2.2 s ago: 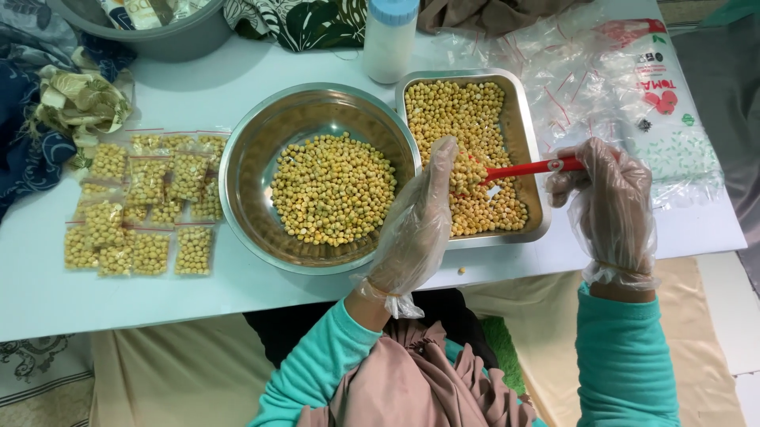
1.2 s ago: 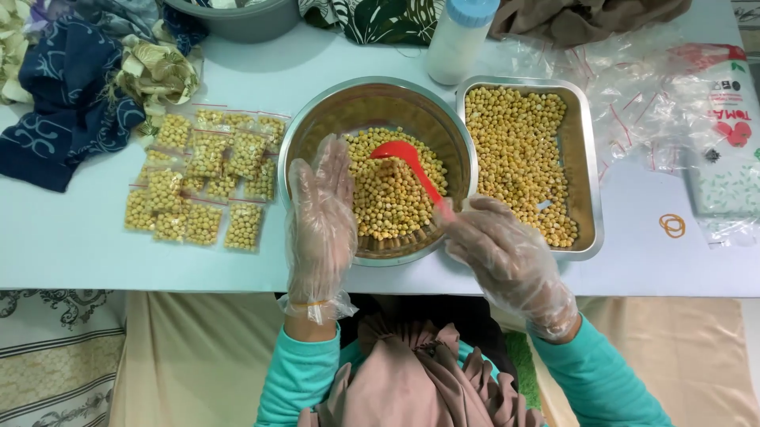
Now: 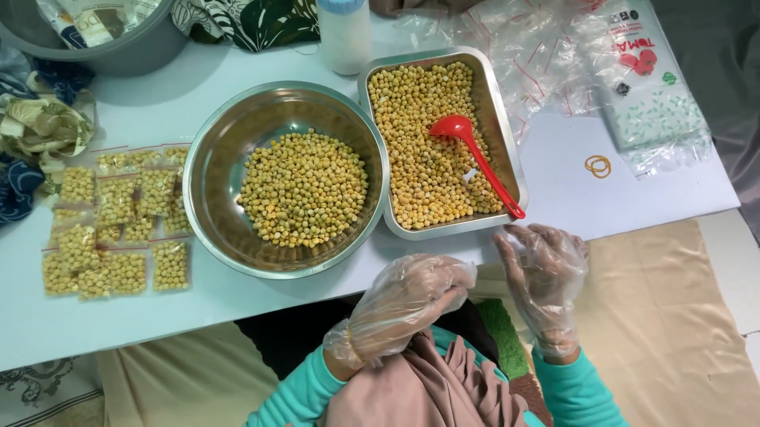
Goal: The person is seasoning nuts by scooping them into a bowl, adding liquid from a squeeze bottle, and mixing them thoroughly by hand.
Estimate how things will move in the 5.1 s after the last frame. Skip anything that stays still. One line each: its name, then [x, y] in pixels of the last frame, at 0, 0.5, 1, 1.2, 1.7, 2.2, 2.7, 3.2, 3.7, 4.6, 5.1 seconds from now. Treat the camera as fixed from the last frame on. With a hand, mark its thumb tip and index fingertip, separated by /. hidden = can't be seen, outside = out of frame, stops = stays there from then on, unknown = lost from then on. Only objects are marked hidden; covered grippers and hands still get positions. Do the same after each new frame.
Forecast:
squeeze bottle with blue cap: [343, 31] [343, 31] [343, 31] [343, 31] [343, 31] [343, 31] [343, 31] [331, 4] [316, 42] [368, 140] [349, 132]
left hand: [460, 289]/[471, 280] [448, 269]/[458, 263] [447, 265]/[451, 267] [443, 270]/[453, 261] [328, 227]/[333, 221] [296, 229]/[304, 212] [286, 203]/[301, 187] [266, 178]/[280, 164] [210, 178]/[253, 162] [212, 152]/[253, 136] [317, 158]/[309, 122]
right hand: [499, 236]/[503, 236] [492, 227]/[502, 237] [479, 235]/[496, 237] [474, 243]/[482, 247] [368, 217]/[375, 210] [389, 185]/[388, 172] [323, 38]/outside [302, 27]/outside [299, 83]/outside [366, 119]/[292, 121] [316, 105]/[292, 97]

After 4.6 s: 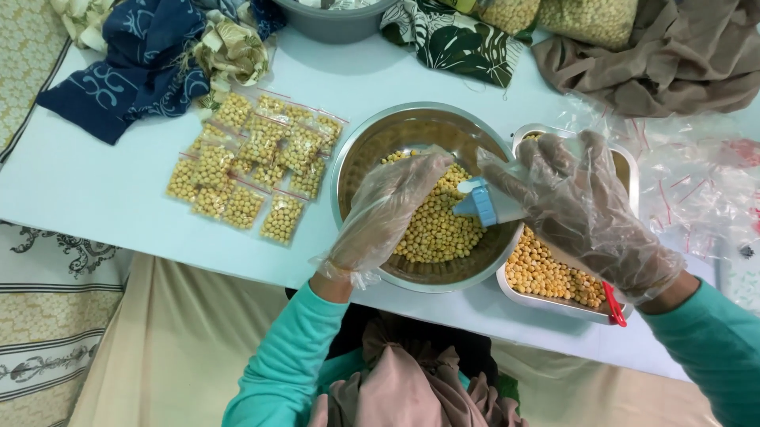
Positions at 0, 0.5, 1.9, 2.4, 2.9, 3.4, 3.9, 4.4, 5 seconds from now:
squeeze bottle with blue cap: [522, 199] [506, 184] [546, 190] [547, 186] [581, 232] [569, 224] [523, 181] [475, 211] [547, 209]
left hand: [439, 165]/[455, 159] [478, 196]/[470, 157] [525, 214]/[542, 146] [557, 235]/[547, 152] [546, 255]/[554, 200] [518, 238]/[531, 210] [487, 215]/[507, 171] [447, 261]/[451, 207] [522, 257]/[541, 180]
right hand: [538, 183]/[482, 158] [509, 154]/[493, 138] [526, 238]/[548, 151] [545, 227]/[562, 151] [581, 249]/[601, 200] [585, 241]/[623, 191] [528, 197]/[567, 143] [467, 238]/[487, 172] [545, 241]/[579, 175]

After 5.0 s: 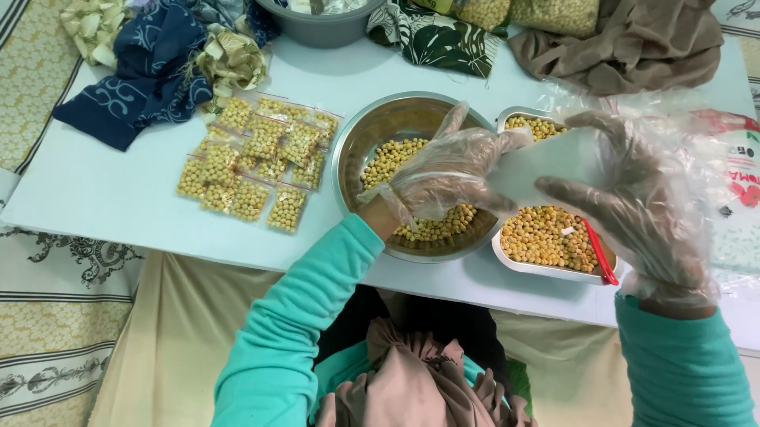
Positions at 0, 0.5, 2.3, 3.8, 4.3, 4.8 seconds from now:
squeeze bottle with blue cap: [540, 170] [475, 137] [571, 186] [514, 136] [482, 151] [548, 159]
left hand: [521, 213]/[533, 146] [469, 187]/[478, 118] [567, 170]/[539, 161] [494, 181]/[500, 122] [479, 198]/[472, 133] [529, 202]/[551, 126]
right hand: [541, 188]/[565, 129] [477, 152]/[503, 93] [592, 144]/[544, 162] [512, 129]/[536, 98] [480, 145]/[496, 106] [548, 154]/[579, 115]

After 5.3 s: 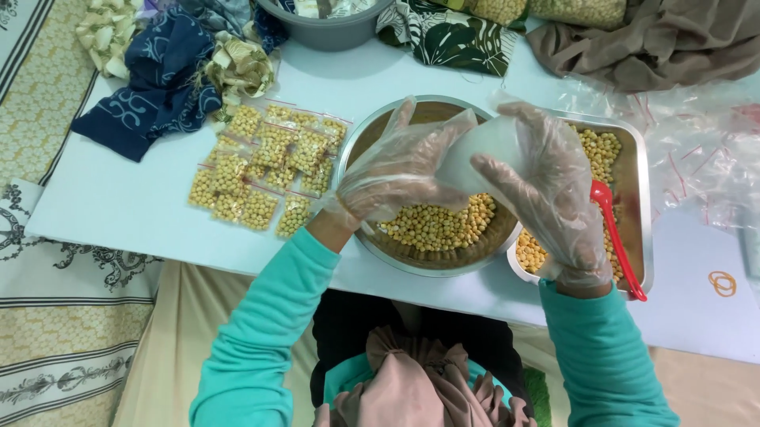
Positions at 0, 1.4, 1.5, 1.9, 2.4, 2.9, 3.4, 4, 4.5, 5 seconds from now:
squeeze bottle with blue cap: [481, 158] [554, 157] [531, 142] [511, 205] [476, 175] [433, 142] [458, 170] [568, 39] [545, 55] [545, 55]
left hand: [479, 203]/[483, 128] [534, 217]/[549, 128] [511, 205]/[529, 110] [498, 247]/[529, 174] [483, 223]/[471, 131] [445, 127]/[448, 119] [439, 146]/[481, 153] [403, 172]/[411, 142] [398, 172]/[397, 144] [410, 183]/[403, 154]
right hand: [480, 159]/[503, 113] [549, 163]/[601, 99] [522, 149]/[577, 79] [503, 225]/[546, 154] [471, 188]/[493, 127] [485, 175]/[466, 135] [459, 205]/[454, 160] [555, 57]/outside [554, 57]/[574, 19] [443, 211]/[425, 197]

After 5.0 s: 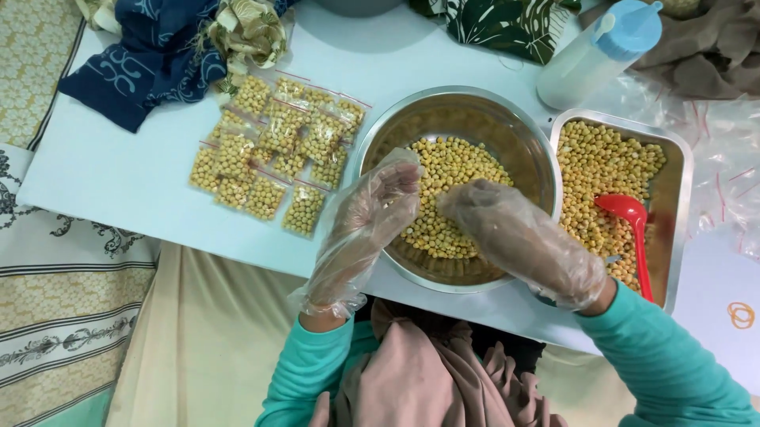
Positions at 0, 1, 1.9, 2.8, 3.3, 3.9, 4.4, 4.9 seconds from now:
batch of yellow chickpeas: [448, 190] [460, 186] [454, 196] [453, 179] [453, 188] [451, 220] stops
left hand: [424, 205]/[419, 167] [406, 206]/[405, 170] [439, 244]/[426, 158] [437, 211]/[442, 193] [436, 215]/[444, 173] [440, 191]/[444, 180] [436, 210]/[431, 204] [435, 203]/[424, 197]
right hand: [454, 224]/[437, 205] [404, 235]/[401, 225] [474, 253]/[442, 196] [469, 211]/[445, 187] [461, 214]/[450, 168] [486, 188]/[460, 181] [486, 149]/[462, 146] [473, 195]/[450, 196]

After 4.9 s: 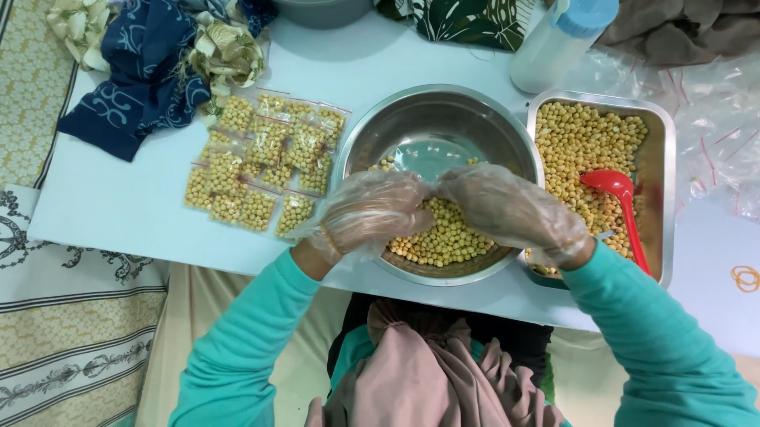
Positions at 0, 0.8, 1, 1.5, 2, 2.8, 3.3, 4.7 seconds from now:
batch of yellow chickpeas: [439, 223] [427, 201] [430, 189] [440, 193] [438, 191] [446, 176] [441, 176] [433, 164]
left hand: [422, 202]/[411, 198] [416, 210]/[420, 190] [398, 218]/[403, 196] [407, 196]/[408, 170] [408, 190]/[403, 163] [417, 191]/[404, 166] [408, 201]/[397, 185] [415, 208]/[415, 207]
right hand: [459, 191]/[438, 194] [426, 205]/[420, 197] [387, 243]/[377, 199] [421, 217]/[406, 200] [440, 205]/[426, 193] [419, 230]/[407, 223] [448, 234]/[450, 229] [449, 203]/[438, 202]

